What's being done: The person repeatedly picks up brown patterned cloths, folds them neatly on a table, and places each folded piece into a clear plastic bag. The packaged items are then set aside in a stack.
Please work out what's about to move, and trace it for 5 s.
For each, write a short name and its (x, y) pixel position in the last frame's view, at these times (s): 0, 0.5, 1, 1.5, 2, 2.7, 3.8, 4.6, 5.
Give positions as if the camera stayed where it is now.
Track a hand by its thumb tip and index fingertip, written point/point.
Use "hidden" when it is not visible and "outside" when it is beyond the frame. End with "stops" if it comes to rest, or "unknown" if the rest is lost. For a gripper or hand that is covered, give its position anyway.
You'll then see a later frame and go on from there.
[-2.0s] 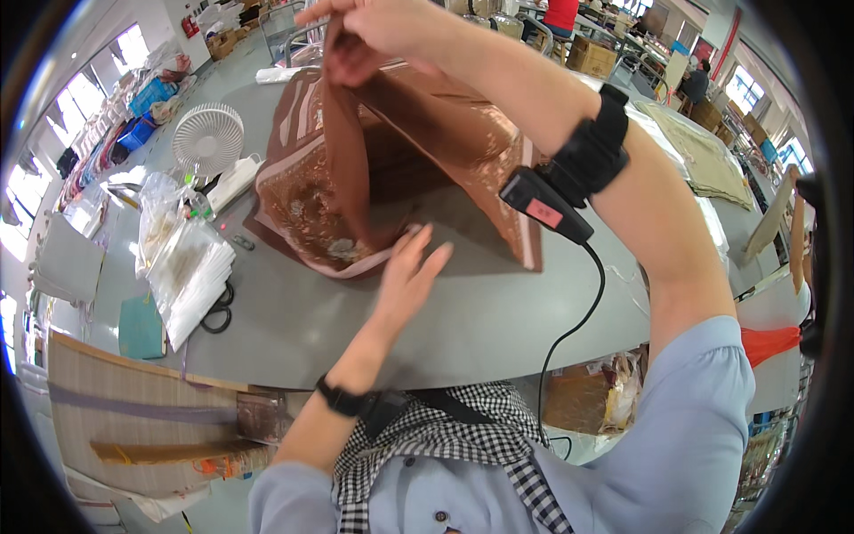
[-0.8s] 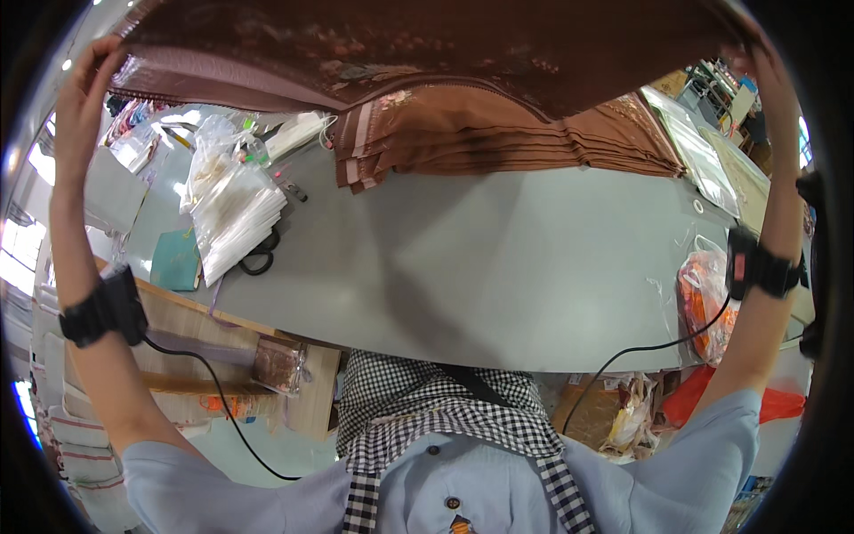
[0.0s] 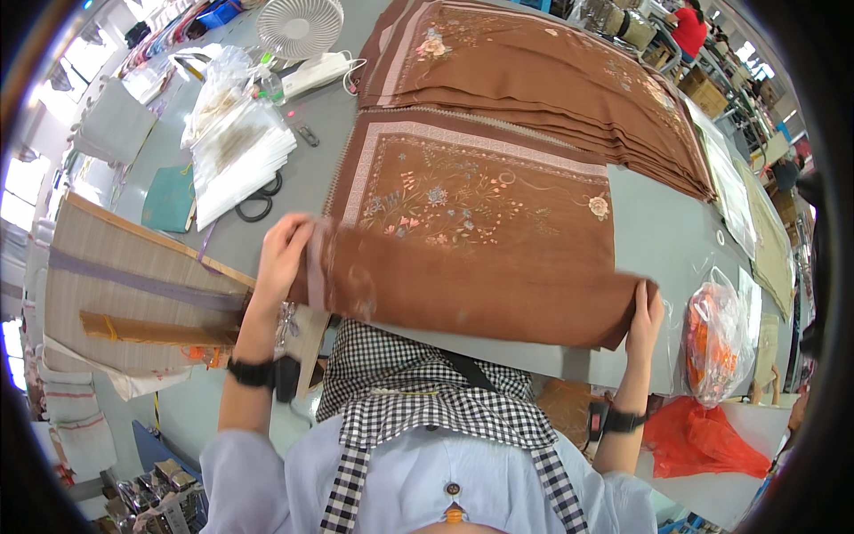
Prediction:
brown floral cloth: (474, 254) (472, 237) (469, 261) (469, 251) (434, 248) (469, 226) (503, 259) (521, 262) (489, 294)
clear plastic bag: hidden hidden hidden hidden hidden hidden (229, 153) (318, 144) (440, 216)
left hand: (310, 231)/(314, 224) (324, 305)/(327, 283) (300, 197)/(305, 190) (495, 338)/(513, 297) (345, 248)/(329, 232) (514, 256)/(510, 200) (408, 245)/(421, 234) (308, 193)/(311, 187) (430, 290)/(428, 284)
right hand: (640, 289)/(635, 285) (606, 326)/(598, 306) (643, 255)/(640, 251) (603, 275)/(614, 266) (449, 274)/(461, 237) (512, 262)/(506, 249) (476, 259)/(473, 228) (498, 238)/(493, 216) (454, 273)/(452, 251)

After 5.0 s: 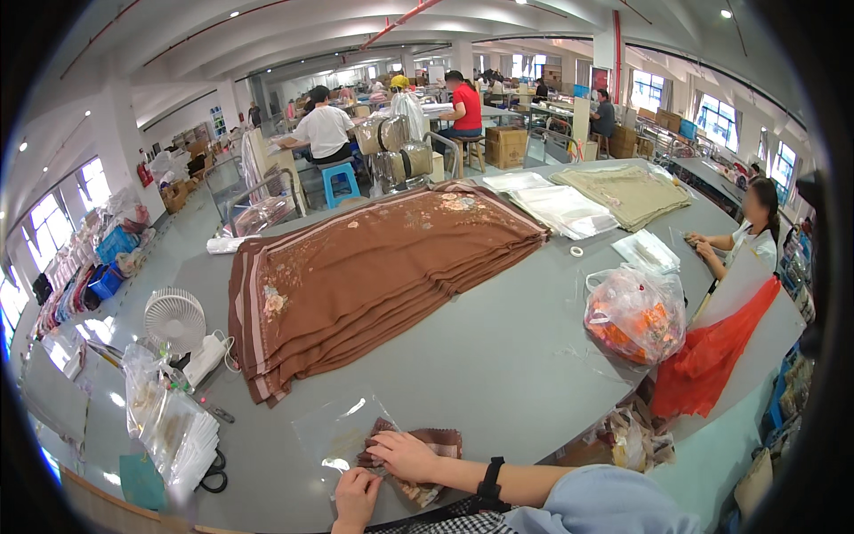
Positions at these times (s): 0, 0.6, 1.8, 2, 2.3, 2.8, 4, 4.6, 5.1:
brown floral cloth: (420, 461) (403, 484) (355, 454) (351, 456) (352, 470) (336, 456) (326, 482) (325, 487) outside
clear plastic bag: (342, 434) (331, 430) (307, 441) (307, 447) (324, 461) (327, 463) (317, 489) (313, 493) outside
left hand: (377, 484)/(371, 481) (341, 473)/(339, 470) (358, 481)/(349, 453) (358, 484)/(349, 457) (427, 518)/(415, 495) (406, 521)/(405, 502) (354, 532)/outside outside outside
right hand: (384, 463)/(371, 450) (373, 494)/(356, 488) (384, 486)/(351, 471) (404, 474)/(375, 478) (402, 484)/(379, 488) (379, 504)/(354, 485) (381, 512)/(382, 517) (395, 480)/(403, 483) (369, 510)/(345, 501)

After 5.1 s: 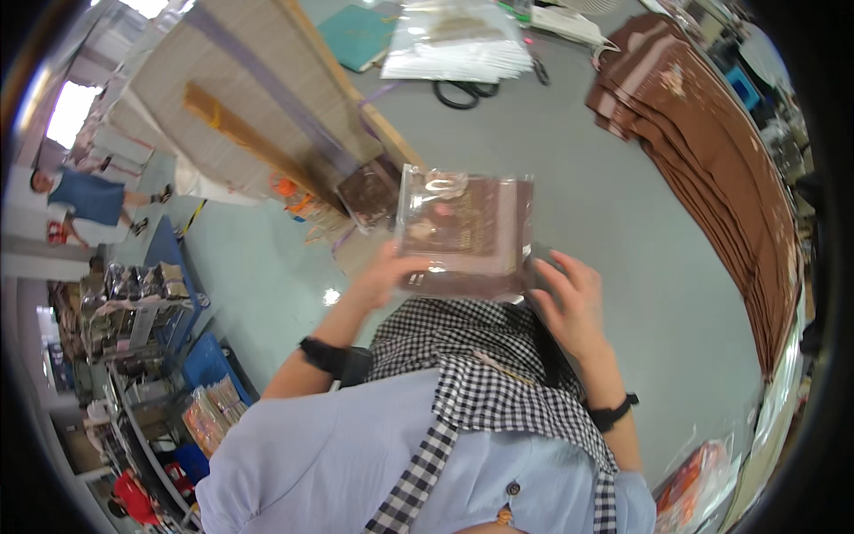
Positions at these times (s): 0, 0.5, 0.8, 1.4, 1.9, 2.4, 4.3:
brown floral cloth: (464, 234) (368, 193) (375, 196) hidden hidden hidden (394, 198)
clear plastic bag: (464, 234) (368, 193) (375, 196) hidden hidden hidden (394, 198)
brown floral cloth: (721, 167) (721, 167) (721, 167) (728, 172) (725, 165) (690, 151) (734, 86)
left hand: (427, 261)/(430, 237) (353, 208)/(349, 205) (368, 227)/(360, 217) (618, 86)/(621, 85) (641, 13)/(644, 16) (608, 177)/(601, 185) unknown
right hand: (543, 293)/(548, 263) (569, 289)/(572, 265) (569, 296)/(573, 269) (608, 282)/(603, 269) (739, 231)/(751, 224) (807, 205)/(802, 172) unknown

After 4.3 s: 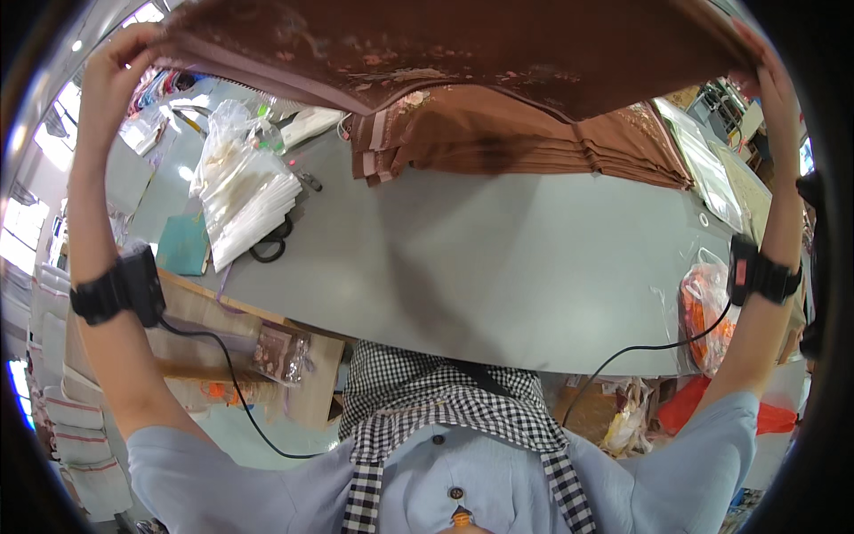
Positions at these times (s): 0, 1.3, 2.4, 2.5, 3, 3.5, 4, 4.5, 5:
brown floral cloth: (447, 47) (463, 254) (468, 275) (469, 274) (440, 279) (472, 261) (483, 278) (488, 292) (541, 271)
left hand: (150, 48)/(159, 37) (334, 333)/(331, 313) (526, 359)/(535, 315) (531, 344)/(534, 301) (355, 313)/(342, 311) (477, 267)/(467, 221) (473, 295)/(468, 256) (439, 306)/(456, 294) (252, 206)/(254, 201)

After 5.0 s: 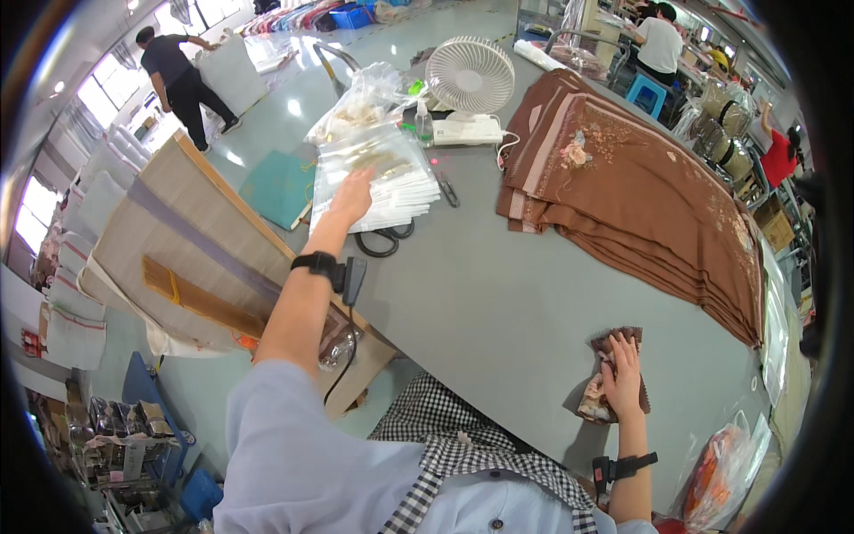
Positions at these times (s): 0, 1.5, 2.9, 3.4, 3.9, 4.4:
brown floral cloth: (614, 376) (533, 410) (527, 337) (508, 327) (508, 339) (501, 328)
clear plastic bag: (374, 174) (543, 318) (526, 317) (511, 337) stops
left hand: (374, 186)/(378, 181) (516, 351)/(515, 346) (505, 415)/(531, 406) (518, 452)/(533, 417) (531, 363)/(544, 324) (518, 355)/(532, 316)
right hand: (609, 367)/(613, 342) (519, 399)/(514, 381) (549, 387)/(528, 367) (518, 380)/(507, 351) (482, 423)/(476, 388) (526, 412)/(534, 386)

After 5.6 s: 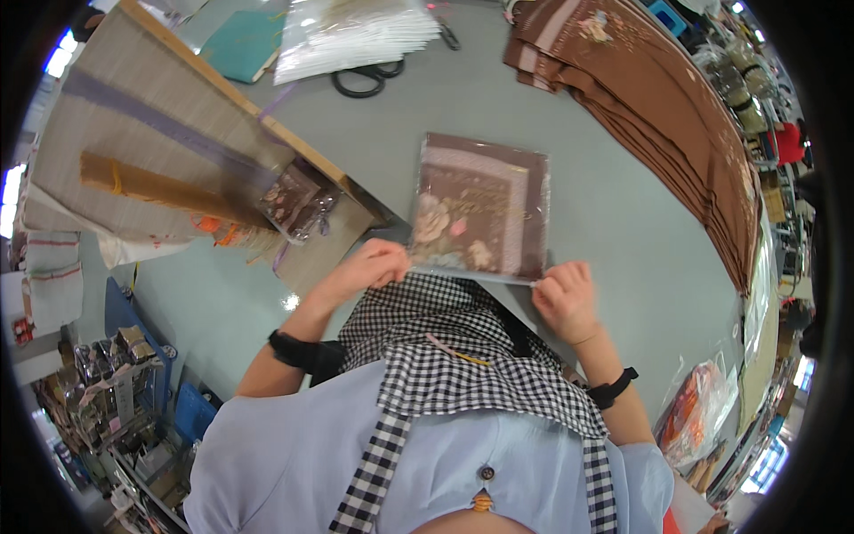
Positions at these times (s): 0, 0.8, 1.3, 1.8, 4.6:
brown floral cloth: (480, 207) (288, 252) (303, 203) hidden (352, 241)
clear plastic bag: (480, 210) (288, 252) (303, 203) hidden (352, 241)
brown floral cloth: (654, 107) (654, 107) (654, 107) (654, 107) (703, 40)
left hand: (410, 259)/(404, 271) (265, 250)/(261, 239) (294, 229)/(288, 228) (472, 63)/(483, 45) unknown
right hand: (532, 287)/(539, 288) (480, 267)/(479, 254) (483, 266)/(476, 242) (485, 255)/(480, 241) unknown

